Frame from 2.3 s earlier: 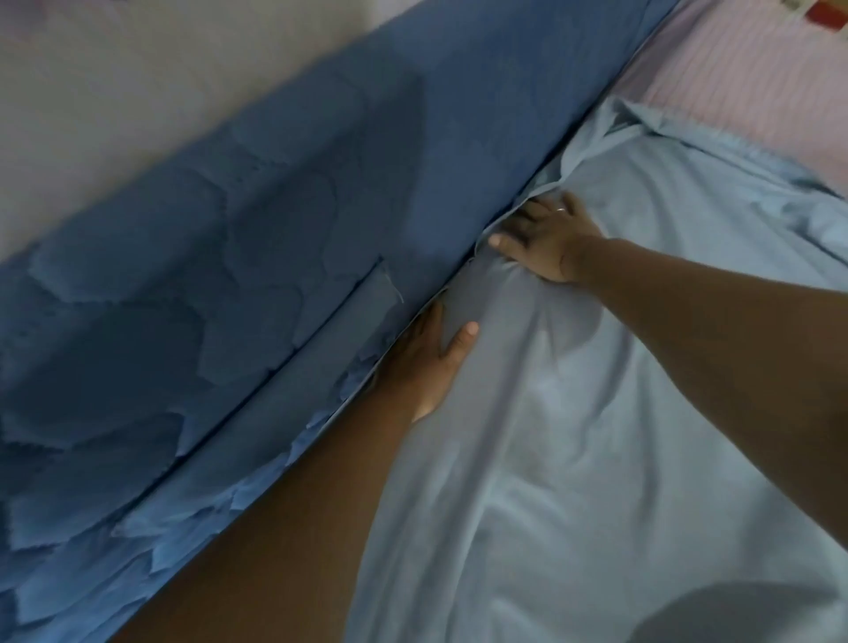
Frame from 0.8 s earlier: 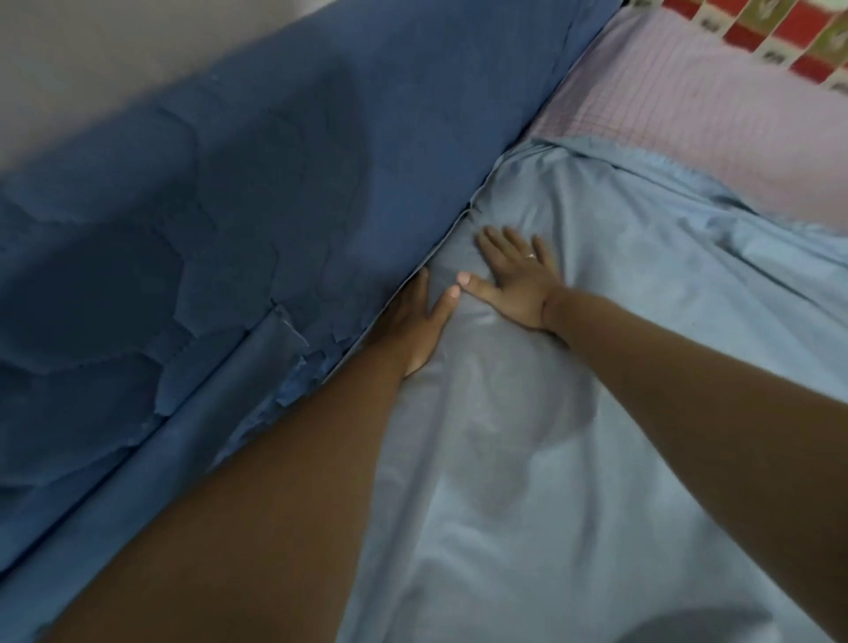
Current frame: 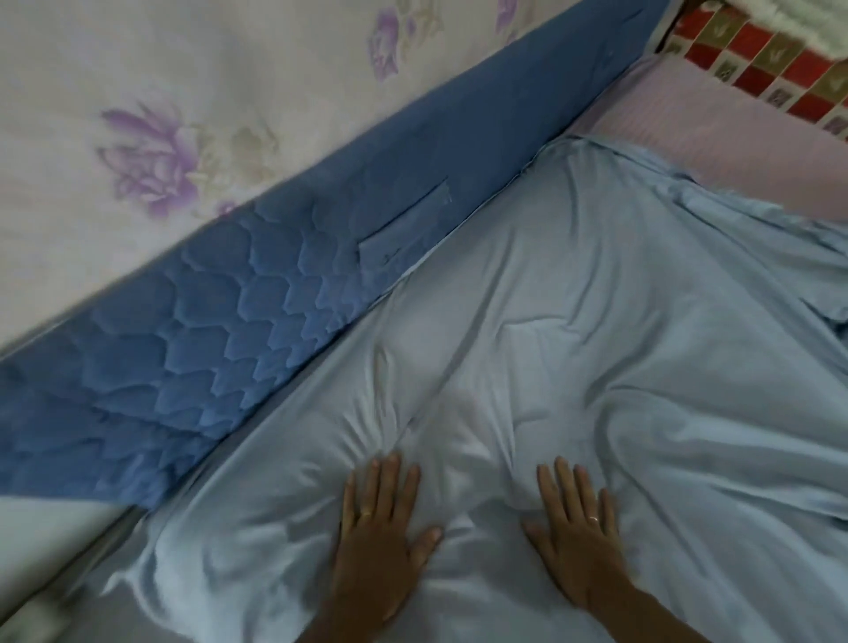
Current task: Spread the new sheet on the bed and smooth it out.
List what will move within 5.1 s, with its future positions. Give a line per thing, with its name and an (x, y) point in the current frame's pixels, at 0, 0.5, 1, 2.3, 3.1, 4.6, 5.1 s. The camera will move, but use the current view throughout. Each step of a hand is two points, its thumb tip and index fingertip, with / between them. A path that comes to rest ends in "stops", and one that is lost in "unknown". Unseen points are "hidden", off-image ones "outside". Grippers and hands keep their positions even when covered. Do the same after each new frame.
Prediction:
light blue-gray bed sheet: (623, 384) (663, 478) (663, 478) (663, 478) (663, 478) outside outside

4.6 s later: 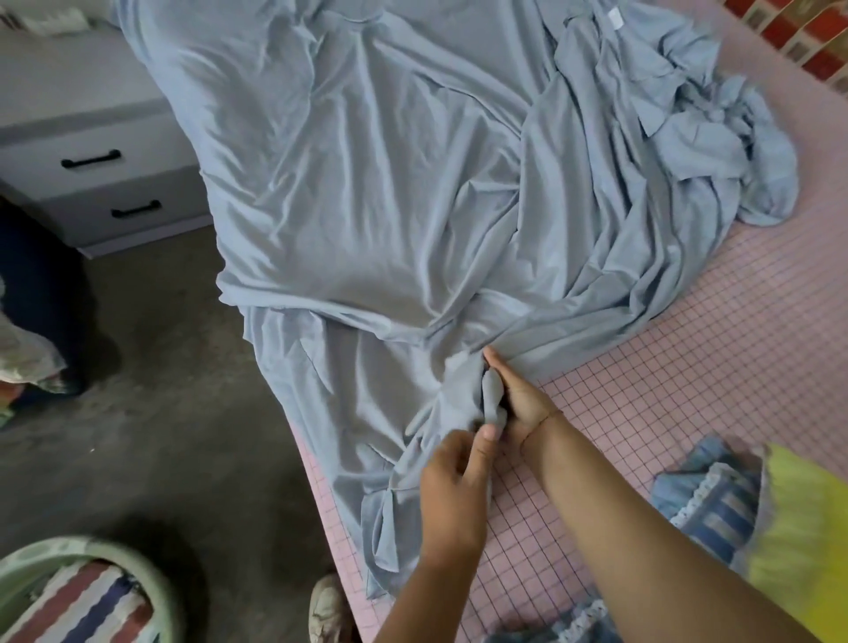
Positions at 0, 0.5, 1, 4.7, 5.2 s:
light blue-gray bed sheet: (464, 212) (457, 205) (450, 239) (468, 307) (431, 194)
left hand: (498, 424)/(490, 454) (420, 391)/(442, 400) (373, 503)/(392, 505) unknown
right hand: (481, 346)/(453, 368) (510, 420)/(477, 424) (600, 327)/(588, 332) outside/(748, 635) outside

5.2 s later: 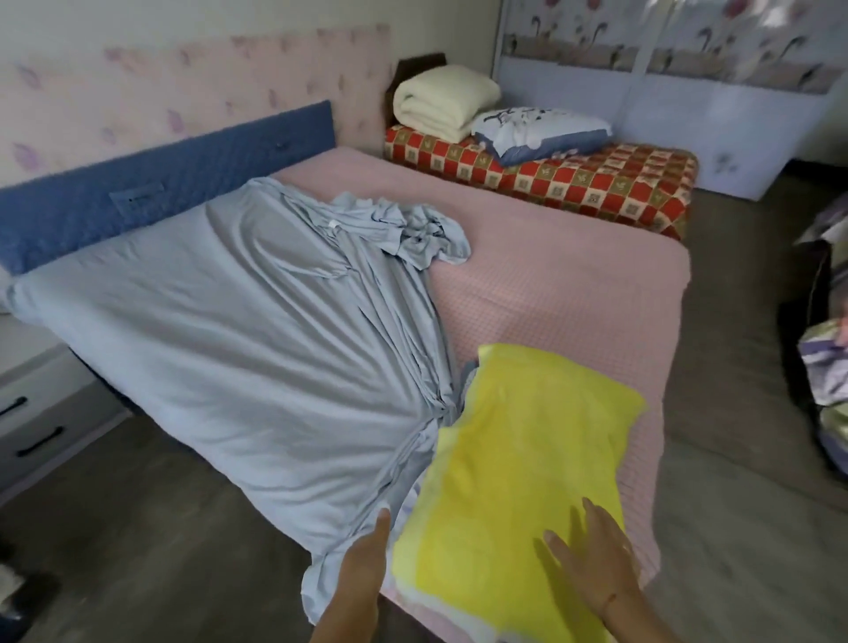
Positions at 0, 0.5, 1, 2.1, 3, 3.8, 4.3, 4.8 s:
yellow pillow: (523, 484) (523, 484) (523, 484) (527, 477) (539, 464) (631, 278) (637, 240) (623, 265)
right hand: (544, 526)/(589, 494) (602, 530)/(633, 490) (704, 489)/(702, 439) (549, 385)/(549, 349) (584, 406)/(574, 436) (679, 250)/(663, 260) (671, 200)/(661, 215) (640, 239)/(654, 248)

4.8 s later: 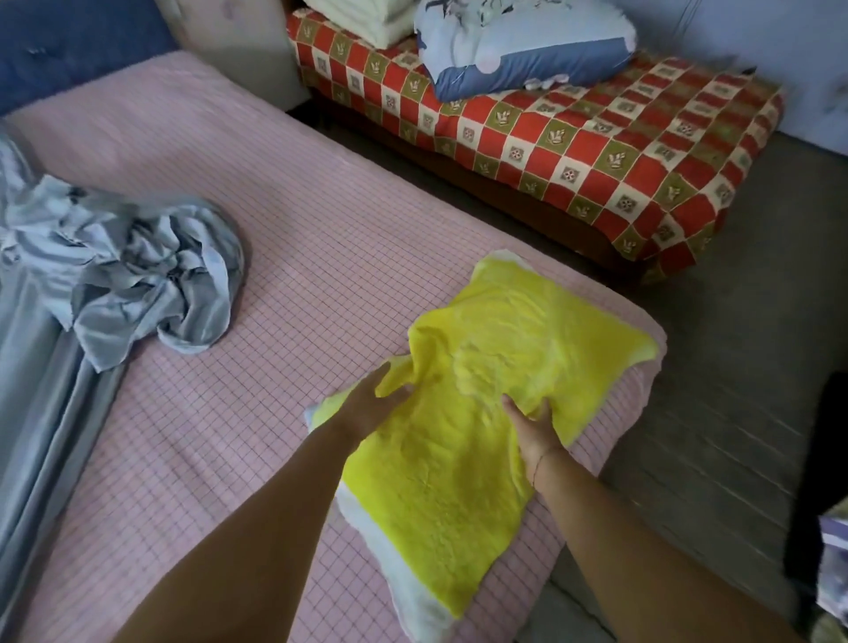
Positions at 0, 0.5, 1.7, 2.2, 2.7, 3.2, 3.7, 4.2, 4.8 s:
blue and white striped pillow: outside outside outside outside outside outside (467, 431) (508, 365) (509, 358)
left hand: (414, 382)/(392, 359) (156, 593)/(155, 525) outside outside outside (150, 622)/(125, 634) (409, 305)/(392, 303) (507, 346)/(460, 303) (470, 363)/(420, 330)
right hand: (501, 393)/(545, 395) (279, 581)/(355, 544) outside outside outside outside (560, 424)/(583, 423) (547, 370)/(550, 377) (551, 359)/(575, 380)

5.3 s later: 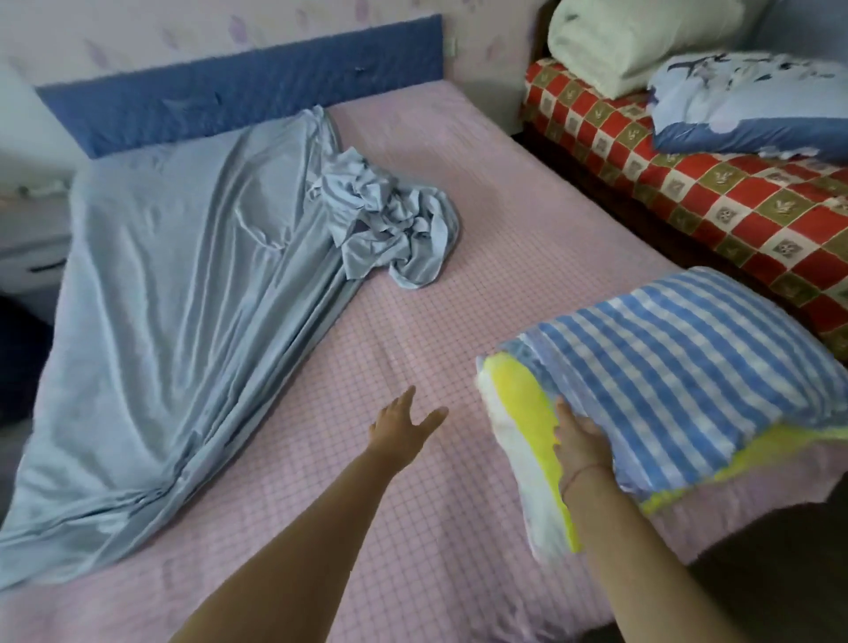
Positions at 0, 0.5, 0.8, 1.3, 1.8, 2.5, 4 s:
light blue-gray bed sheet: (205, 305) (205, 305) (205, 305) (188, 332) (169, 359) (178, 376) (161, 450)
blue and white striped pillow: (676, 378) (525, 394) hidden hidden hidden hidden hidden
left hand: (444, 405)/(409, 383) (191, 501)/(184, 506) (126, 534)/(113, 540) (172, 488)/(152, 469) (153, 504)/(123, 540) (92, 558)/(149, 544) outside
right hand: (551, 381)/(547, 416) (329, 443)/(337, 456) (247, 453)/(269, 457) (190, 442)/(211, 407) (184, 439)/(215, 448) (244, 471)/(254, 479) (279, 600)/(271, 589)

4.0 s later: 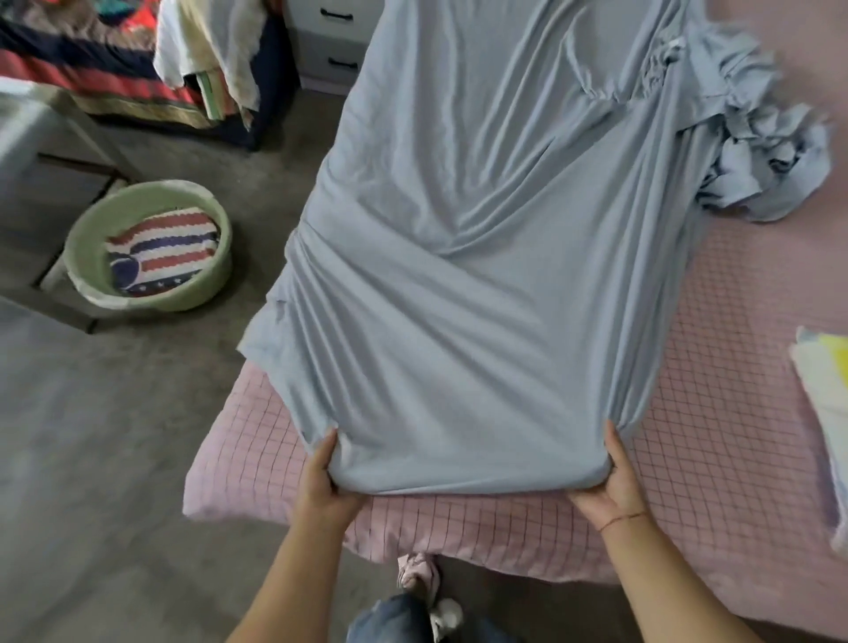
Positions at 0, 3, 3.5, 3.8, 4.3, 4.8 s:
light blue-gray bed sheet: (504, 225) hidden hidden hidden (472, 250) (472, 250)

